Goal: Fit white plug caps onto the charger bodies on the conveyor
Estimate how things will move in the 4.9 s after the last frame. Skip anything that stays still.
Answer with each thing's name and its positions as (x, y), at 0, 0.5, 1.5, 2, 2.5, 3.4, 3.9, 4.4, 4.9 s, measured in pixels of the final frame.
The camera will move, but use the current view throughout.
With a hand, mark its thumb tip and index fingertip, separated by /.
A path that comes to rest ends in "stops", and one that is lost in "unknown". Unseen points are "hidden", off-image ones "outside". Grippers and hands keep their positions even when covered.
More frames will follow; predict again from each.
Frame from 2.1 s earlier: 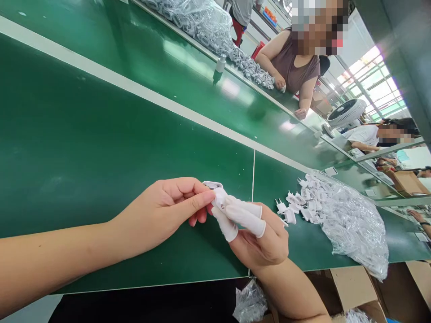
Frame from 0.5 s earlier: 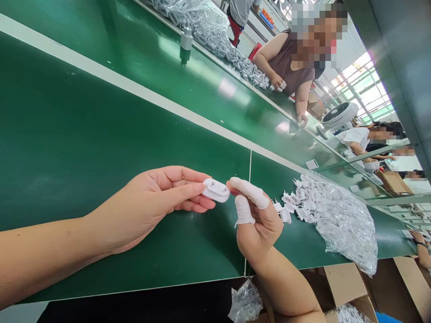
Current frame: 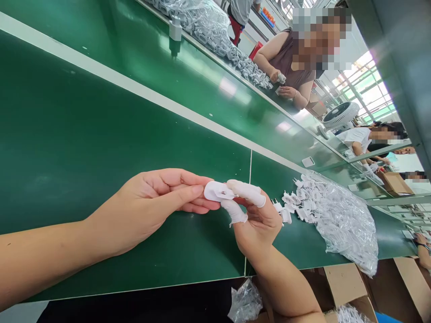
white charger body: (214, 195) (206, 190) (201, 196) (202, 203) (212, 148) (211, 82) stops
white two-pin plug cap: hidden (237, 183) hidden hidden (229, 143) (211, 67) stops
white charger body: (308, 162) (308, 162) (308, 162) (308, 162) (308, 162) (308, 162) (309, 150) (226, 202) (209, 196)
white two-pin plug cap: hidden hidden hidden hidden hidden (245, 190) (255, 178) (246, 192) (231, 197)
left hand: (217, 191)/(216, 187) (199, 192)/(199, 156) (206, 201)/(216, 193) (199, 206)/(206, 207) (210, 152)/(204, 139) (232, 127)/(234, 107) (265, 135)/(262, 132) (229, 208)/(219, 197) (219, 206)/(213, 191)
right hand: (227, 200)/(232, 188) (230, 184)/(235, 178) (220, 197)/(215, 190) (216, 201)/(208, 200) (268, 212)/(267, 190) (250, 196)/(239, 184) (247, 187)/(249, 177) (243, 198)/(241, 182) (226, 205)/(234, 183)

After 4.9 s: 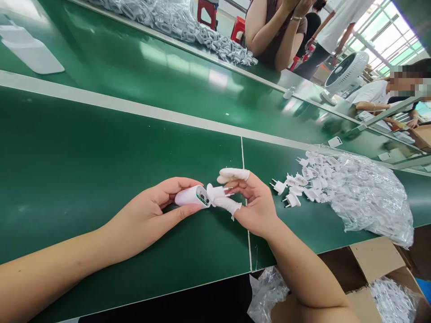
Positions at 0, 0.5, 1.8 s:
right hand: (209, 203)/(217, 176) (213, 201)/(211, 197) (198, 213)/(211, 174)

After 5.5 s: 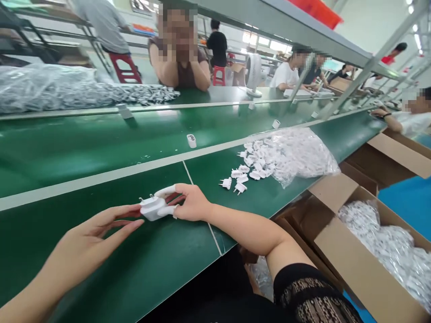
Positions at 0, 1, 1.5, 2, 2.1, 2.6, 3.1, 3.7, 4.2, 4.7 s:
white charger body: (154, 212) outside outside outside outside hidden hidden hidden hidden hidden
white two-pin plug cap: (150, 203) outside outside outside outside hidden hidden hidden hidden hidden
white charger body: (192, 141) (192, 141) (126, 158) (88, 225) (94, 225) (109, 220) (110, 223) (98, 221) (51, 214) (15, 220)
white two-pin plug cap: hidden (200, 171) (192, 175) (148, 206) (149, 204) (149, 212) (149, 220) (147, 225) (142, 218) (135, 223)
right hand: (160, 213)/(153, 200) (197, 174)/(195, 168) (183, 173)/(188, 172) (136, 209)/(141, 197) (137, 206)/(141, 197) (147, 216)/(141, 206) (144, 220)/(138, 221) (148, 223)/(140, 227) (132, 231)/(135, 204) (134, 226)/(130, 214)

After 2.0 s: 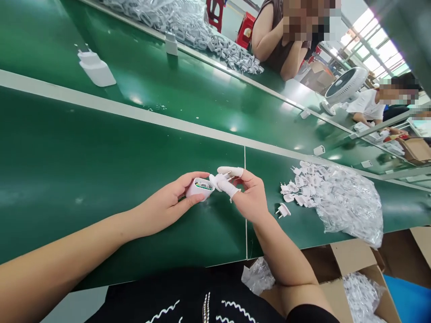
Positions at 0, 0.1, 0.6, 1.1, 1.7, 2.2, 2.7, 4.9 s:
white two-pin plug cap: (218, 181) (220, 180) (216, 187) (212, 194) (211, 198) (208, 188) (205, 192) hidden
left hand: (207, 193)/(208, 178) (205, 193)/(206, 181) (205, 194)/(208, 187) (205, 201)/(211, 193) (201, 204)/(213, 194) (205, 197)/(207, 185) (204, 200)/(208, 186) unknown
right hand: (216, 183)/(218, 171) (216, 180)/(218, 171) (216, 191)/(217, 180) (211, 193)/(209, 193) (211, 197)/(208, 199) (204, 200)/(214, 176) (207, 197)/(211, 186) (287, 182)/(287, 174)

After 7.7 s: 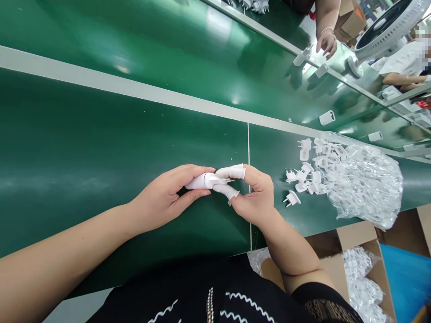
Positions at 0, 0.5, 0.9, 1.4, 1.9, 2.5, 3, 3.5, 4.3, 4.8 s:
white charger body: (196, 183) (198, 186) (198, 187) (201, 188) (197, 176) (197, 180) (149, 51) hidden hidden hidden
white two-pin plug cap: (213, 180) (213, 184) (213, 185) (214, 186) (213, 168) (201, 174) (128, 20) hidden hidden hidden
white charger body: (327, 118) (327, 118) (327, 118) (327, 118) (327, 118) (327, 118) (327, 118) (327, 118) (218, 156) (196, 180)
white two-pin plug cap: hidden hidden hidden hidden hidden hidden (306, 146) (285, 144) (274, 146) (218, 177)
left hand: (208, 189)/(214, 173) (206, 194)/(216, 176) (205, 194)/(216, 175) (205, 193)/(217, 176) (208, 182)/(209, 168) (211, 185)/(209, 169) (149, 82)/(124, 56) (220, 79)/(181, 18) (234, 153)/(224, 141) (208, 188)/(209, 169)
right hand: (216, 182)/(213, 181) (219, 184)/(213, 183) (216, 186)/(214, 182) (219, 185)/(213, 185) (208, 182)/(214, 158) (210, 181)/(210, 174) (289, 154)/(293, 148) (287, 156)/(287, 140) (269, 151)/(266, 142) (216, 182)/(215, 168)

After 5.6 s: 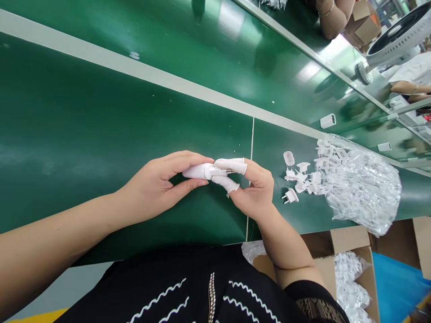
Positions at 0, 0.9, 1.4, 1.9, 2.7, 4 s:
white charger body: (195, 171) (198, 170) (194, 177) (184, 178) (183, 190) (105, 1)
white two-pin plug cap: (213, 170) (212, 172) (211, 173) (211, 181) (194, 191) (133, 21)
left hand: (206, 178)/(215, 166) (202, 178)/(219, 164) (204, 181)/(216, 166) (191, 184)/(211, 170) (189, 172)/(193, 192) (145, 29)/(134, 21)
right hand: (215, 173)/(212, 168) (215, 172)/(205, 172) (207, 176)/(208, 167) (204, 185)/(206, 174) (195, 211)/(206, 208) (262, 154)/(256, 136)

